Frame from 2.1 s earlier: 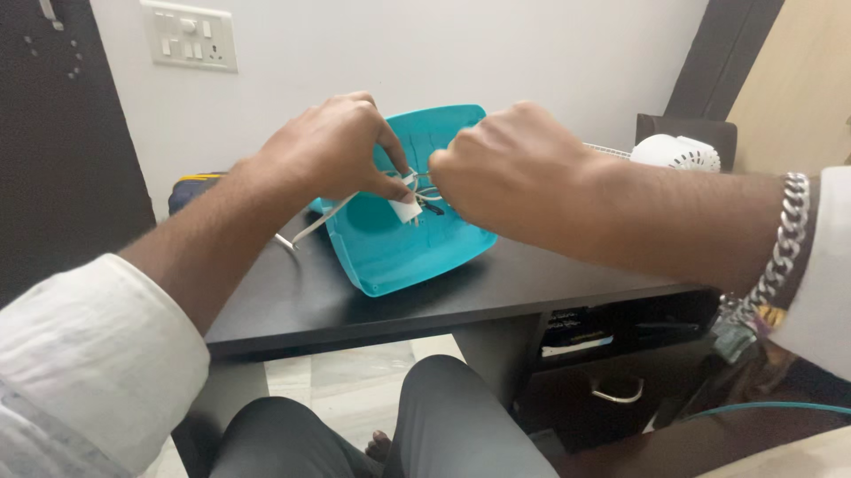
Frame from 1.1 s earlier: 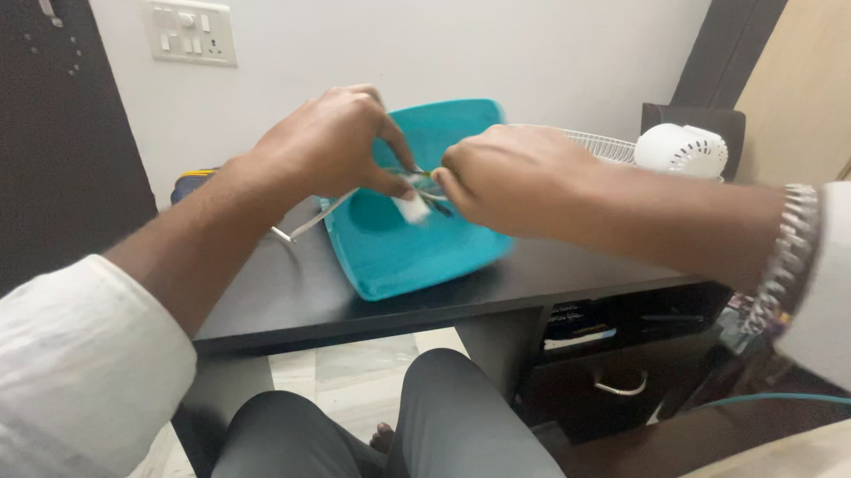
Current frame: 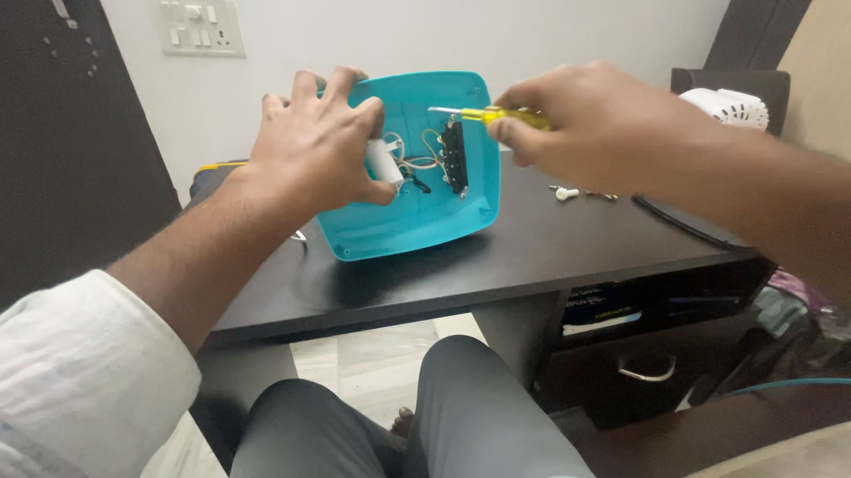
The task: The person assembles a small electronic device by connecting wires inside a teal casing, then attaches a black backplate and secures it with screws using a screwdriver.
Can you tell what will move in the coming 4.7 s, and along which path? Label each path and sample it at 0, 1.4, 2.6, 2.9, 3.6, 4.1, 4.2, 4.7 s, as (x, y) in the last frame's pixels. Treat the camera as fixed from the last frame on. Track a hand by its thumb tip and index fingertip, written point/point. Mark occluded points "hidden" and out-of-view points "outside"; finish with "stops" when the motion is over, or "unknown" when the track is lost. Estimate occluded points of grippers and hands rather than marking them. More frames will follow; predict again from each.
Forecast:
teal fan base casing: (407, 167) (422, 169) (422, 174) (420, 174) (423, 172) (428, 172) (420, 176) (408, 175)
yellow screwdriver: (497, 117) (469, 149) (448, 142) (447, 144) (470, 141) (467, 155) (475, 161) (480, 141)
left hand: (382, 202)/(367, 132) (389, 209)/(404, 139) (398, 212)/(407, 147) (397, 136)/(409, 114) (386, 120)/(418, 110) (411, 143)/(424, 117) (407, 160)/(403, 123) (386, 166)/(382, 137)
right hand: (509, 132)/(512, 113) (468, 166)/(472, 144) (489, 143)/(503, 158) (460, 153)/(507, 158) (479, 166)/(490, 145) (468, 164)/(491, 161) (482, 175)/(488, 163) (471, 158)/(463, 138)

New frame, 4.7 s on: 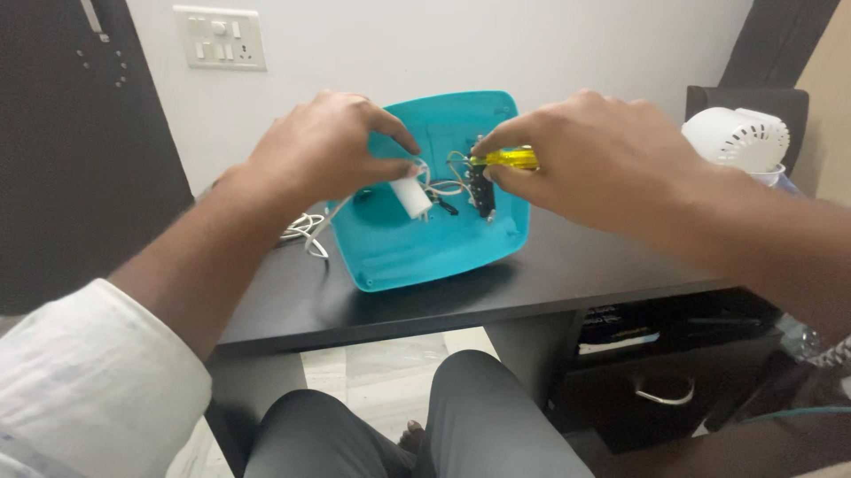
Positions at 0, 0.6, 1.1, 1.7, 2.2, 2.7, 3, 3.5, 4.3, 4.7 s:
teal fan base casing: (427, 191) (436, 191) (440, 190) (442, 188) (448, 190) (446, 190) (443, 189) stops
yellow screwdriver: (501, 159) (490, 170) (489, 168) (490, 170) (486, 170) (486, 166) (490, 161) (478, 164) (475, 159) (470, 157)
left hand: (406, 182)/(402, 153) (409, 181)/(422, 161) (412, 182)/(424, 160) (411, 181)/(422, 158) (421, 181)/(443, 161) (414, 187)/(449, 163) (406, 186)/(449, 163) (388, 177)/(449, 160) (383, 180)/(448, 159) (377, 177)/(449, 161)
right hand: (492, 177)/(484, 156) (484, 189)/(473, 165) (483, 186)/(470, 158) (488, 181)/(476, 160) (501, 168)/(521, 173) (504, 170)/(507, 172) (508, 166)/(507, 161) (476, 168)/(504, 195) (483, 156)/(488, 164) (478, 154)/(498, 149)

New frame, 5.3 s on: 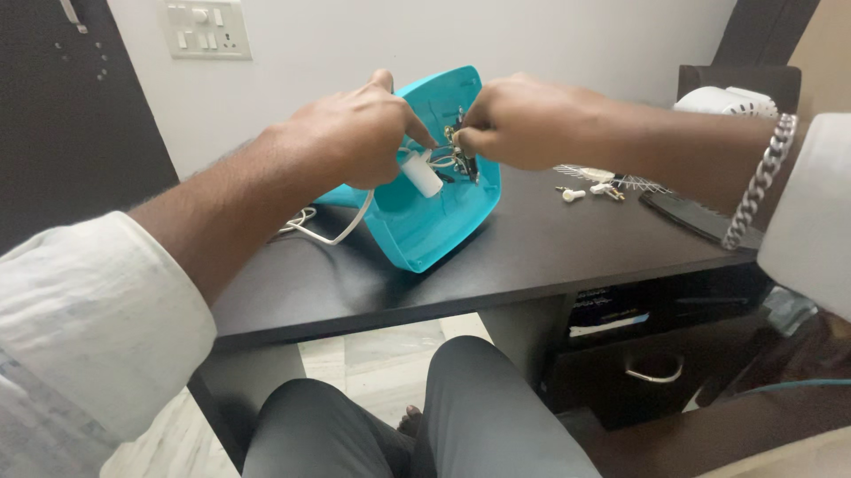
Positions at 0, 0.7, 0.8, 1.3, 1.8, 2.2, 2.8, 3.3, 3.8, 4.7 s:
teal fan base casing: (428, 171) (422, 178) (422, 179) (425, 181) (392, 172) (392, 172) (396, 175) (393, 175) (394, 176) (420, 169)
yellow screwdriver: (457, 143) (452, 149) (449, 151) (441, 156) (563, 184) (589, 222) (598, 234) stops
white power cord: (322, 240) (322, 240) (322, 240) (322, 240) (322, 240) (322, 240) (271, 205) (189, 198) (219, 258) (239, 255)
left hand: (362, 168)/(428, 149) (351, 164)/(427, 151) (348, 165)/(427, 152) (352, 166)/(420, 153) (349, 99)/(347, 61) (321, 99)/(315, 85) (317, 229)/(282, 169) (183, 80)/(195, 117) (262, 213)/(279, 236) (283, 197)/(275, 188)
right hand: (466, 140)/(476, 147) (457, 150)/(480, 155) (454, 159)/(481, 154) (440, 156)/(450, 173) (576, 195)/(585, 186) (586, 239)/(583, 223) (474, 176)/(494, 171) (467, 178)/(464, 190) (459, 205)/(473, 169) (474, 203)/(505, 175)

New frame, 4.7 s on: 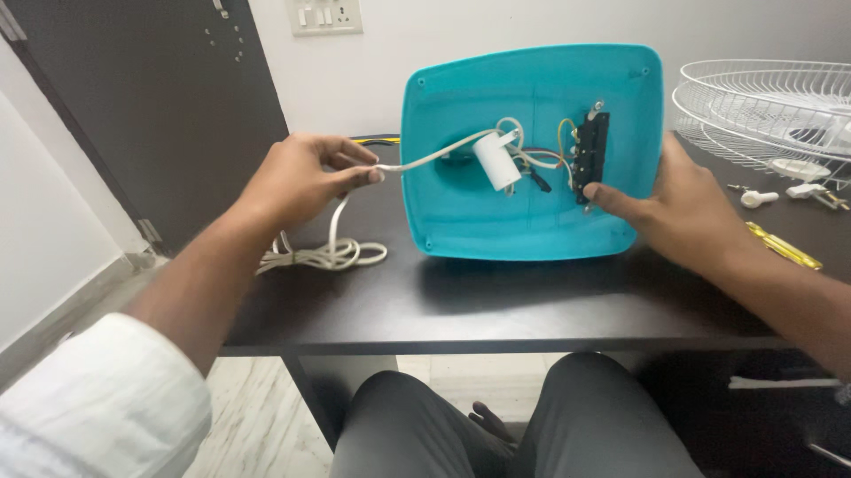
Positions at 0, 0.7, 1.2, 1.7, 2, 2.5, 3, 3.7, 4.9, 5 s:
teal fan base casing: (531, 154) (541, 162) (541, 160) (529, 158) (513, 154) stops
white power cord: (332, 236) (352, 236) (323, 237) (318, 231) (306, 252) stops
black vented backplate: outside outside outside outside outside outside outside outside outside (848, 265)
left hand: (376, 179)/(368, 167) (415, 183)/(418, 162) (381, 197)/(376, 201) (374, 178)/(366, 145) (392, 76)/(374, 43) outside outside outside (626, 224)/(608, 242) (645, 224)/(641, 240)
right hand: (590, 193)/(633, 157) (602, 202)/(647, 155) (597, 194)/(644, 158) (587, 186)/(634, 152) (654, 148)/(703, 128) outside outside outside outside outside

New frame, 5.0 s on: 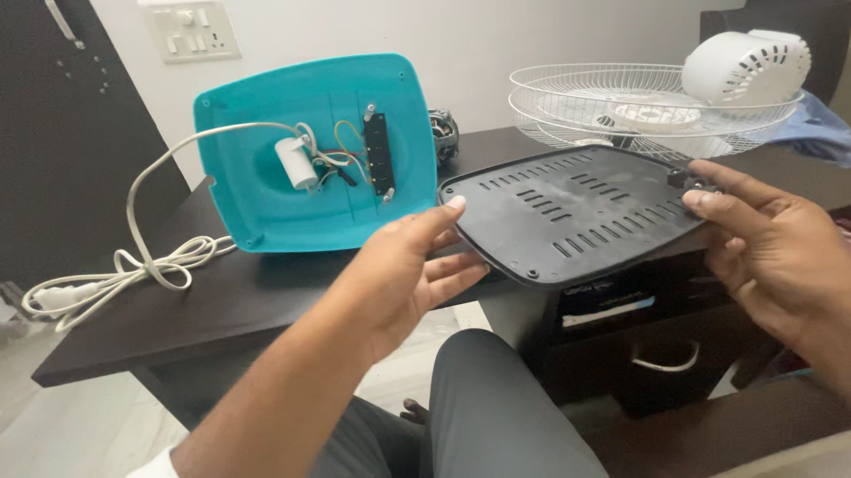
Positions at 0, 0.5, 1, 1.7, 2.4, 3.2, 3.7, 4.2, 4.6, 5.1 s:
black vented backplate: (572, 208) (560, 233) (551, 235) (537, 257) (432, 280) (519, 264) (557, 225) (524, 246) (518, 246) (509, 244)
small black rubber foot: hidden hidden hidden (645, 237) (562, 262) (631, 178) (625, 176) (607, 185) stops
black plastic clip: (678, 178) (671, 201) hidden hidden (528, 267) (578, 287) (660, 234) (630, 255) (626, 253) (617, 253)
left hand: (456, 201)/(471, 216) (462, 221)/(476, 228) (471, 232)/(477, 245) (460, 257)/(481, 263) (321, 276)/(343, 283) (389, 260)/(413, 257) (468, 219)/(478, 236) (421, 233)/(427, 250) (415, 233)/(424, 248) (408, 233)/(417, 249)
right hand: (699, 200)/(689, 170) (687, 229)/(681, 198) (664, 229)/(684, 207) (648, 250)/(658, 230) (577, 271)/(585, 261) (646, 184)/(634, 175) (633, 185)/(626, 179) (625, 170)/(620, 166) (612, 220)/(609, 202) (604, 227)/(613, 215)

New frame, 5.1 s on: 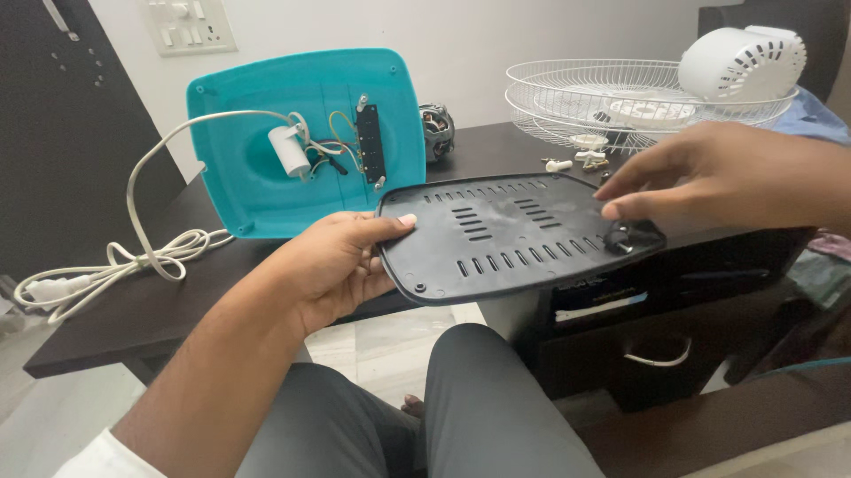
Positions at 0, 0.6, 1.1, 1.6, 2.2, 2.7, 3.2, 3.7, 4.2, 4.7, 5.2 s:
small black rubber foot: hidden (606, 236) (640, 142) (633, 174) (627, 174) (627, 174) (627, 174) (627, 174) (627, 174) (627, 174) hidden
small black rubber foot: hidden hidden hidden (631, 238) (625, 228) (634, 207) (639, 171) (633, 170) (633, 170) (633, 170) hidden
black plastic clip: (617, 239) (610, 252) (623, 245) (626, 246) (634, 244) (631, 242) (628, 238) (628, 239) (630, 244) (619, 238) (595, 186)
right hand: (605, 216)/(614, 204) (607, 242)/(619, 229) (655, 156)/(647, 147) (642, 177)/(633, 173) (671, 213)/(649, 199) (687, 210)/(682, 198) (661, 177)/(663, 169) (654, 158)/(660, 145) (688, 277)/(629, 233) (632, 239)/(613, 234) (600, 205)/(587, 190)

